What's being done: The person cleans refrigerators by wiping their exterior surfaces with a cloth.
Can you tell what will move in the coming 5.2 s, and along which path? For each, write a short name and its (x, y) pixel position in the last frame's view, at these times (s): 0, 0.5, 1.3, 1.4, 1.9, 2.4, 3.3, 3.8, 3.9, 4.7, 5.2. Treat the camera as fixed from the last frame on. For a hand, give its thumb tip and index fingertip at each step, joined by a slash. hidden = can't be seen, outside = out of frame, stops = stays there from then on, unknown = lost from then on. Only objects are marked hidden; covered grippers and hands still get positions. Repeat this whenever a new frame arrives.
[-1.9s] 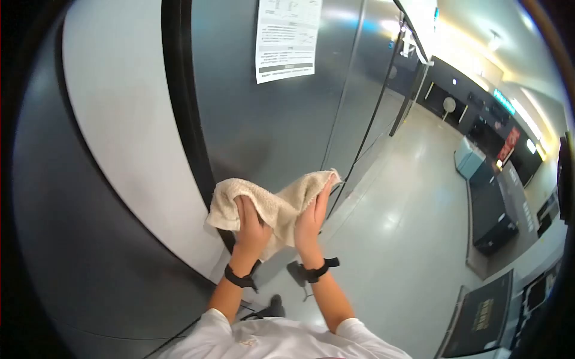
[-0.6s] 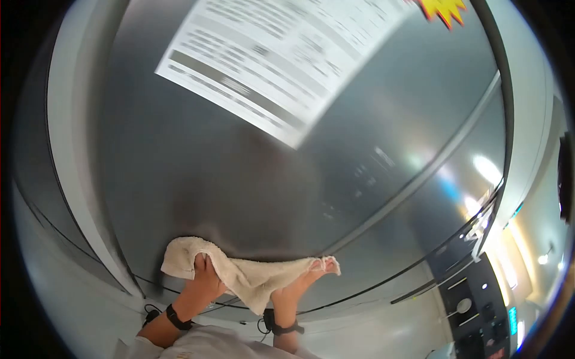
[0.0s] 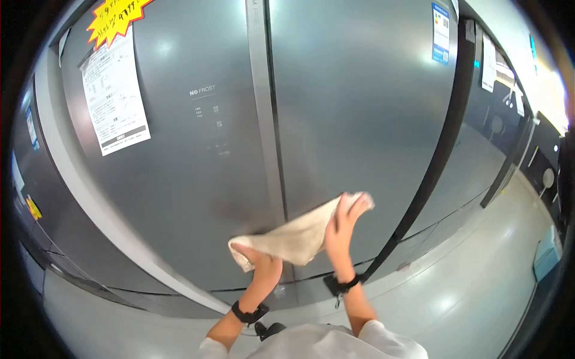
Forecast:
beige cleaning cloth: (296, 238) (260, 202) (257, 73) (254, 70) (272, 53) (303, 56) (345, 64) (372, 144) (355, 162) (180, 243) (156, 238)
left hand: (277, 246)/(245, 234) (285, 184)/(281, 139) outside outside outside outside (323, 45)/(326, 0) (350, 106)/(348, 76) (341, 161)/(344, 131) (178, 235)/(148, 234) (139, 235)/(142, 220)
right hand: (334, 219)/(340, 196) (317, 248)/(311, 233) (335, 34)/(350, 16) (316, 49)/(337, 24) (294, 121)/(306, 84) (376, 50)/(383, 28) (379, 66)/(384, 54) (376, 133)/(383, 116) (358, 182)/(365, 166) (212, 254)/(204, 229) (175, 260)/(167, 242)

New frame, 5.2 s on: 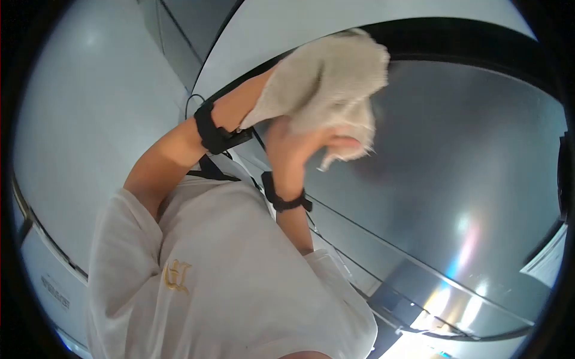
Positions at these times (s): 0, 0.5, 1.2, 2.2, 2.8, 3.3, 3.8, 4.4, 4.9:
beige cleaning cloth: (328, 90) (385, 143) (357, 195) (380, 254) (380, 286) (386, 287) (383, 291) (388, 300) (393, 292)
left hand: (344, 83)/(365, 54) (365, 158)/(411, 116) (360, 189)/(391, 191) (369, 261)/(396, 257) (369, 287)/(386, 283) (377, 284)/(390, 282) (386, 287)/(396, 288) (382, 302)/(395, 301) (392, 291)/(400, 293)
right hand: (287, 114)/(319, 98) (369, 179)/(397, 180) (360, 206)/(372, 210) (377, 247)/(387, 249) (383, 281)/(388, 284) (390, 284)/(393, 289) (383, 289)/(389, 290) (391, 300)/(394, 301) (396, 290)/(396, 293)

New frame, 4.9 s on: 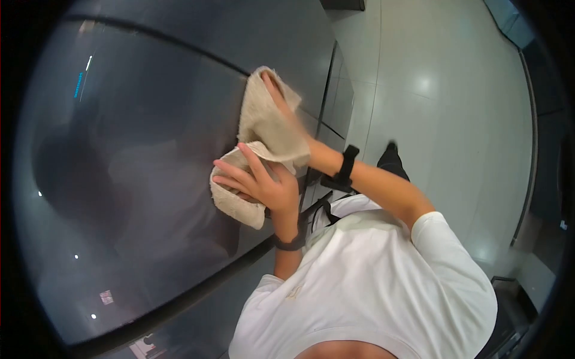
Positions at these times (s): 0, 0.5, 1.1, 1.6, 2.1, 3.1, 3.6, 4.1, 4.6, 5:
beige cleaning cloth: (265, 144) (301, 173) (322, 156) (308, 150) (223, 214) (345, 326) (291, 265) (237, 196) (199, 94) (232, 84)
left hand: (269, 158)/(244, 140) (280, 175)/(276, 171) (295, 157)/(295, 149) (273, 161)/(275, 158) (243, 261)/(208, 279) (356, 329)/(351, 324) (295, 278)/(276, 281) (211, 173)/(154, 115) (192, 61)/(198, 10) (202, 32)/outside
right hand: (254, 125)/(265, 77) (304, 167)/(299, 122) (323, 156)/(325, 144) (318, 140)/(313, 131) (241, 184)/(222, 175) (347, 318)/(342, 329) (294, 190)/(289, 211) (328, 113)/(334, 101) (274, 92)/(263, 97) (285, 77)/(276, 81)

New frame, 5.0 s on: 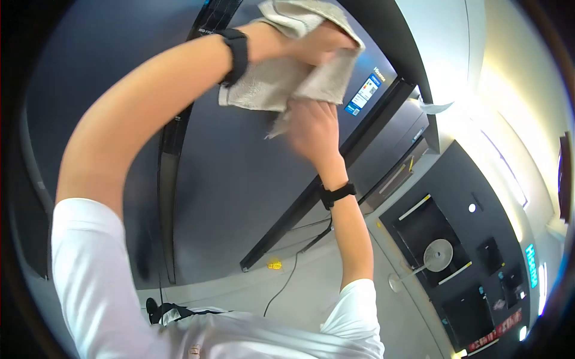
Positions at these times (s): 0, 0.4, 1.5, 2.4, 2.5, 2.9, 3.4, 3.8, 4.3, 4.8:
beige cleaning cloth: (296, 72) (277, 50) (100, 107) (66, 207) (60, 178) (64, 201) (62, 171) (69, 192) (71, 224) (85, 184)
left hand: (330, 52)/(355, 48) (274, 50)/(301, 29) (69, 108)/(66, 91) (59, 207)/(57, 191) (58, 195)/(56, 177) (65, 199)/(65, 184) (65, 173)/(64, 158) (63, 204)/(63, 192) (65, 202)/(66, 192) (71, 178)/(71, 163)
right hand: (298, 118)/(296, 107) (303, 72)/(319, 61) (137, 91)/(140, 79) (84, 220)/(83, 191) (65, 205)/(73, 175) (62, 221)/(64, 191) (54, 194)/(60, 167) (75, 212)/(82, 188) (85, 241)/(89, 232) (98, 212)/(107, 192)

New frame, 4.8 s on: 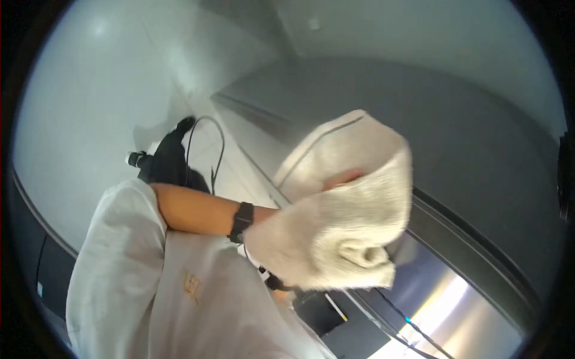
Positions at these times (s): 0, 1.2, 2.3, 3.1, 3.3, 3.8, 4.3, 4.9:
beige cleaning cloth: (341, 211) (409, 329) (385, 325) (364, 308) (386, 327) (364, 305) (378, 308) (352, 300)
left hand: (348, 227)/(369, 199) (381, 318)/(403, 309) (368, 312)/(380, 314) (351, 293)/(367, 295) (382, 315)/(395, 315) (362, 306)/(373, 308) (374, 302)/(384, 301) (356, 287)/(365, 284)
right hand: (311, 226)/(337, 231) (398, 337)/(408, 346) (380, 333)/(388, 330) (371, 318)/(381, 326) (389, 337)/(394, 348) (367, 309)/(377, 306) (370, 308)/(377, 303) (354, 299)/(361, 298)

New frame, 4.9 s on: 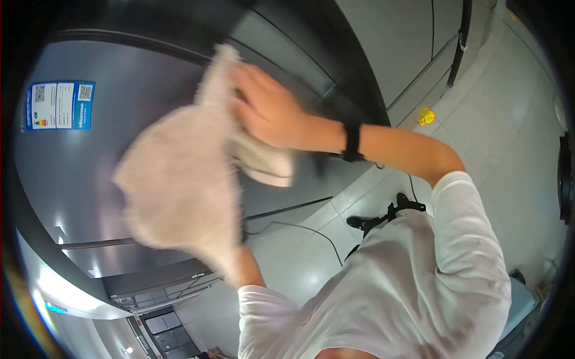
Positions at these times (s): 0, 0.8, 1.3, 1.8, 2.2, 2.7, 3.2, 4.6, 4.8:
beige cleaning cloth: (193, 171) (223, 204) (226, 220) (232, 206) (209, 196) (198, 201) (168, 217) (209, 216) (238, 210)
left hand: (209, 139)/(194, 130) (215, 214)/(210, 205) (225, 223)/(221, 211) (222, 208)/(214, 196) (212, 201)/(199, 191) (188, 219)/(171, 211) (167, 235)/(146, 228) (228, 219)/(214, 206) (257, 230)/(249, 216)
right hand: (232, 102)/(225, 73) (226, 200)/(215, 172) (228, 204)/(223, 174) (238, 169)/(237, 136) (238, 171)/(217, 145) (241, 180)/(230, 143) (195, 205)/(175, 185) (199, 204)/(183, 179) (243, 183)/(243, 155)

